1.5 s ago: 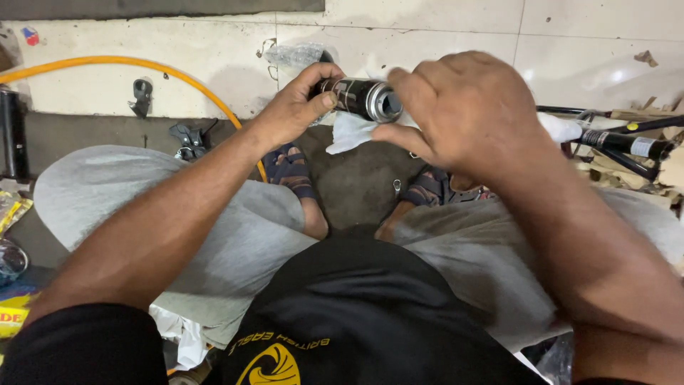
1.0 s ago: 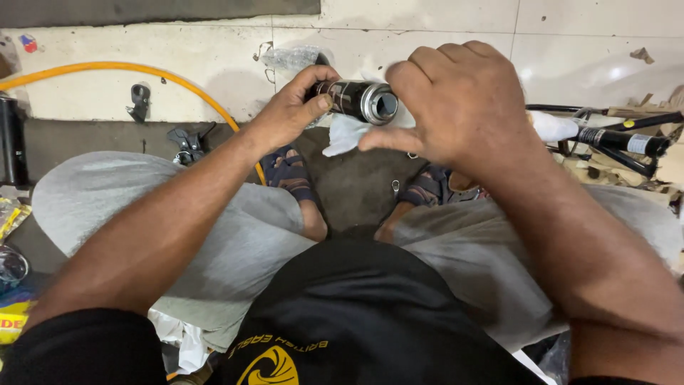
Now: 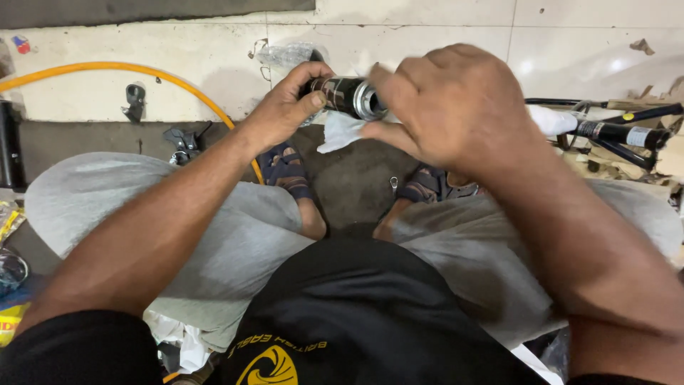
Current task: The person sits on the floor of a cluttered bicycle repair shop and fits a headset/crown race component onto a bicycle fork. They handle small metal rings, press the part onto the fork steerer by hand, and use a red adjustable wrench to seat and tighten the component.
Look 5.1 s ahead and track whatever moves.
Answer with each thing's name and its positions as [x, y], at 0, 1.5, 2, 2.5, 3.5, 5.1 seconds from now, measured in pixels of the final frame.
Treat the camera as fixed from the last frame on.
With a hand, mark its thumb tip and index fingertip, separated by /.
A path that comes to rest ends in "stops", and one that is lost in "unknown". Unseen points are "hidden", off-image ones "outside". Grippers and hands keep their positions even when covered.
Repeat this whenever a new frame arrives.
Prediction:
bicycle frame wrapped in white foam: [545, 120] [545, 120] [545, 120] [545, 120] [542, 121] [477, 95]
black bicycle fork with bubble-wrapped legs: [307, 62] [306, 61] [304, 63] [304, 61] [310, 85] [297, 84]
silver threaded headset race ring: [367, 99] [369, 99] [367, 98] [363, 101] [359, 84] [370, 74]
left hand: [325, 99]/[332, 77] [326, 97]/[331, 75] [327, 98]/[332, 76] [326, 96]/[331, 73] [295, 44]/[325, 73] [281, 24]/[307, 47]
right hand: [374, 134]/[385, 88] [364, 133]/[394, 81] [364, 138]/[370, 77] [363, 134]/[369, 77] [338, 88]/[359, 49] outside

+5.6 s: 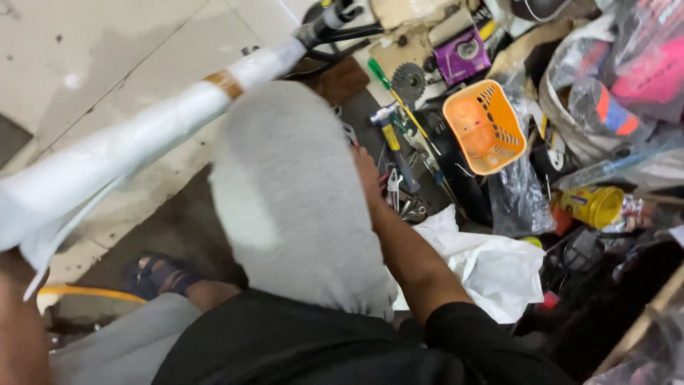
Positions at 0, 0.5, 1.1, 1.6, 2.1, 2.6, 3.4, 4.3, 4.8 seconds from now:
bicycle frame wrapped in white foam: [129, 123] [113, 122] [183, 124] [190, 122] [174, 98] [191, 96] [71, 166] stops
black bicycle fork with bubble-wrapped legs: hidden hidden [50, 207] [59, 191] [55, 182] [62, 184] outside stops
red adjustable pliers with blue grips: [351, 137] [325, 129] [326, 137] [327, 163] [165, 128] [176, 132] [128, 236] [157, 202] [131, 207]
right hand: [347, 153]/[350, 143] [327, 155]/[331, 143] [348, 138]/[354, 100] [214, 114]/[205, 34] [139, 168]/[121, 109] [154, 169]/[136, 113] [191, 261]/[137, 205] [200, 219]/[196, 211] [160, 246]/[185, 251]

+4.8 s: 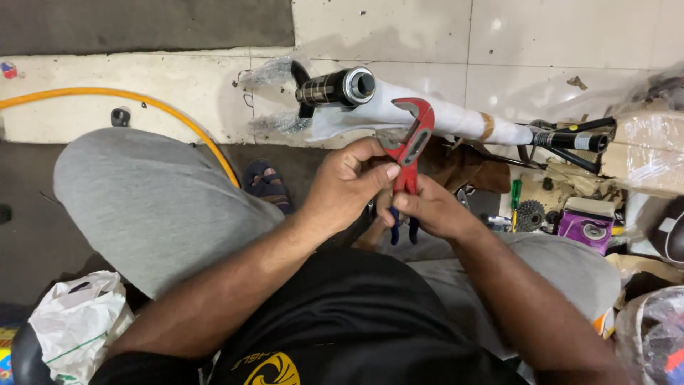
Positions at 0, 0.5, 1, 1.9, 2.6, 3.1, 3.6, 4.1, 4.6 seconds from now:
black bicycle fork with bubble-wrapped legs: [294, 94] [294, 94] [293, 88] [295, 88] [293, 85] [298, 84] [300, 88] [300, 84] [308, 91]
silver threaded headset race ring: [359, 86] [359, 86] [352, 89] [354, 86] [351, 86] [356, 88] [358, 93] [358, 87] [368, 102]
red adjustable pliers with blue grips: [407, 158] [385, 134] [380, 132] [363, 138] [345, 141] [347, 141] [363, 142] [354, 134] [395, 137]
left hand: [395, 166]/[404, 160] [303, 121]/[272, 86] [317, 113]/[301, 59] [320, 103]/[303, 68] [324, 100]/[306, 68] [325, 101]/[310, 68] [325, 101]/[312, 70] [321, 98]/[310, 66] [330, 109]/[322, 75]
right hand: [403, 197]/[387, 209] [397, 172]/[370, 170] [396, 165]/[369, 169] [359, 167]/[339, 182] [350, 157]/[318, 176] [353, 156]/[317, 177] [379, 137]/[345, 167] [355, 145]/[318, 170] [401, 154]/[372, 174]

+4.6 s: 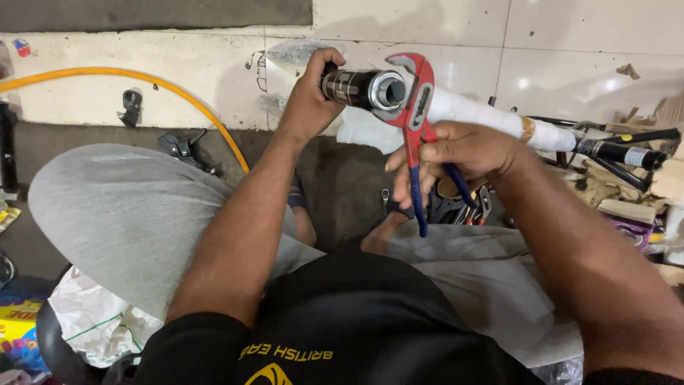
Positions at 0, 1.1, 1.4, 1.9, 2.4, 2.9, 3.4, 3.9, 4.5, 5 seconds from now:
bicycle frame wrapped in white foam: [483, 118] [474, 119] [475, 120] [467, 114] [455, 112] [469, 121] [471, 108] [432, 113] [434, 120] [443, 111]
black bicycle fork with bubble-wrapped legs: [324, 81] [316, 76] [320, 77] [312, 75] [319, 89] [332, 96] [329, 65] [309, 71] [316, 80] [322, 78]
silver threaded headset race ring: [387, 91] [377, 81] [379, 87] [365, 78] [377, 81] stops
red adjustable pliers with blue grips: [416, 130] [384, 138] [395, 136] [366, 134] [520, 57] [504, 98] [505, 94] [441, 98] [457, 105] [460, 98]
left hand: [347, 98]/[339, 63] [340, 90]/[331, 56] [342, 88]/[332, 58] [336, 88]/[324, 59] [337, 105]/[339, 73] [347, 117]/[362, 80] [346, 90]/[352, 51] [331, 88]/[328, 60] [338, 96]/[332, 68] [342, 93]/[338, 65]
right hand: [421, 150]/[390, 169] [389, 148]/[366, 171] [390, 175]/[380, 183] [354, 155]/[342, 170] [473, 116]/[504, 84] [462, 139]/[516, 98] [456, 126]/[514, 90] [414, 127]/[461, 94] [425, 133]/[470, 102] [431, 131]/[473, 92]

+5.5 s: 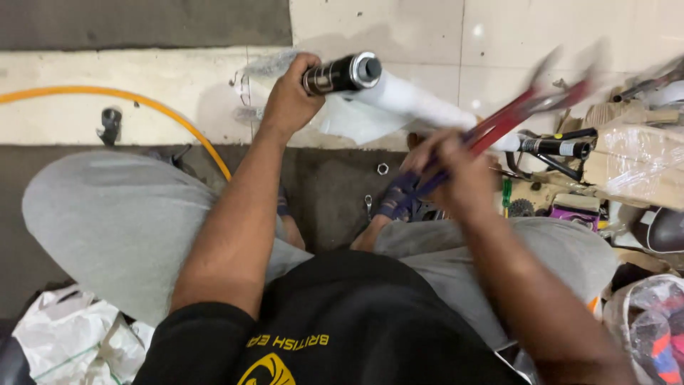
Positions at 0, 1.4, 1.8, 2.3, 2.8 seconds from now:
bicycle frame wrapped in white foam: [433, 110] [445, 120] [442, 118] [443, 117] [447, 112]
red adjustable pliers with blue grips: [502, 123] [367, 126] [359, 175] [325, 182] [325, 182]
silver hexagonal locknut: [383, 168] [383, 168] [383, 168] [359, 177] [336, 186]
right hand: [440, 143]/[429, 148] [372, 147]/[344, 176] [356, 199]/[353, 200] [367, 173]/[378, 158] [350, 200]/[341, 186]

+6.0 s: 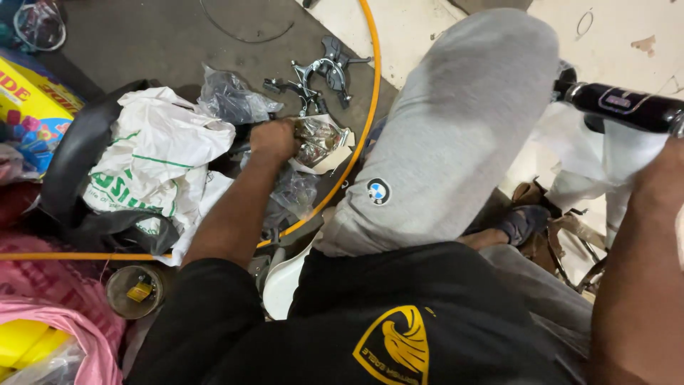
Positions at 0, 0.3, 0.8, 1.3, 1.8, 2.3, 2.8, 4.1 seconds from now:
bicycle frame wrapped in white foam: [631, 144] [582, 177] [639, 213] [608, 164] [590, 172] [583, 172] [579, 173] [563, 175]
silver hexagonal locknut: hidden hidden [651, 144] [624, 139] [622, 141] [624, 144] [628, 145] [616, 141]
left hand: [295, 141]/[287, 129] [295, 29]/[294, 28] [603, 146]/[651, 92] [596, 159]/[623, 116] [582, 156]/[620, 120] [586, 161]/[619, 123] [584, 161]/[620, 124] [535, 143]/[573, 89]
right hand: [658, 140]/[669, 125] [630, 151]/[653, 137] [619, 157]/[659, 122] [603, 157]/[633, 119] [591, 159]/[636, 126] [603, 162]/[633, 125] [606, 165]/[639, 129] [606, 166]/[641, 128]

